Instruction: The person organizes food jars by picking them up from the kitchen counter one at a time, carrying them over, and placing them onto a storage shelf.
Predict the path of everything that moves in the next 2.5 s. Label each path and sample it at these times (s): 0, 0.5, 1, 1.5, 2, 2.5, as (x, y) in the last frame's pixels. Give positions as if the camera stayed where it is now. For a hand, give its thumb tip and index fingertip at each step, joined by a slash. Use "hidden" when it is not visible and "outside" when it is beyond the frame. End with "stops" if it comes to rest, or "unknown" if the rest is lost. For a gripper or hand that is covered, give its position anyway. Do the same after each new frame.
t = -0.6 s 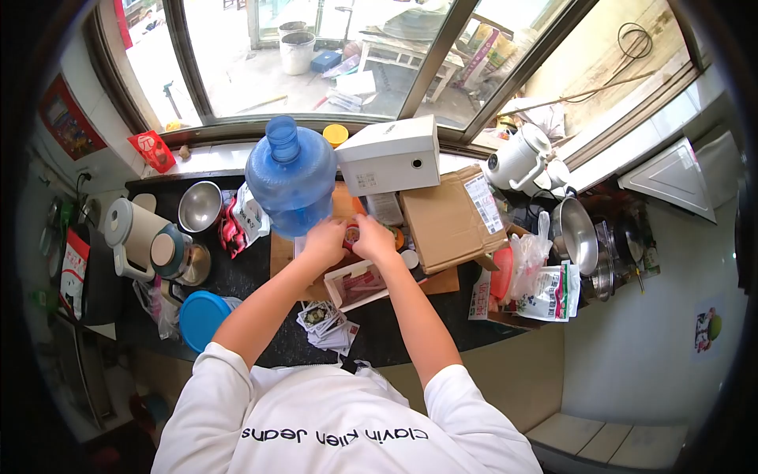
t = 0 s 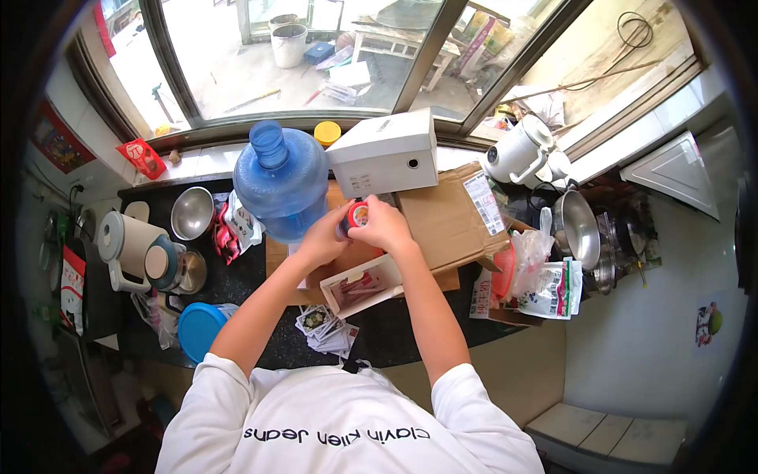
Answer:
glass jar with red lid and red label: (353, 220) (364, 267) (352, 340) (322, 397) (371, 456) outside
left hand: (349, 239)/(354, 204) (373, 291)/(364, 252) (331, 326)/(352, 314) (317, 390)/(334, 385) (374, 457)/(388, 447) outside
right hand: (352, 233)/(369, 210) (369, 254)/(384, 235) (368, 341)/(359, 323) (338, 407)/(340, 389) (385, 464)/(391, 448) outside

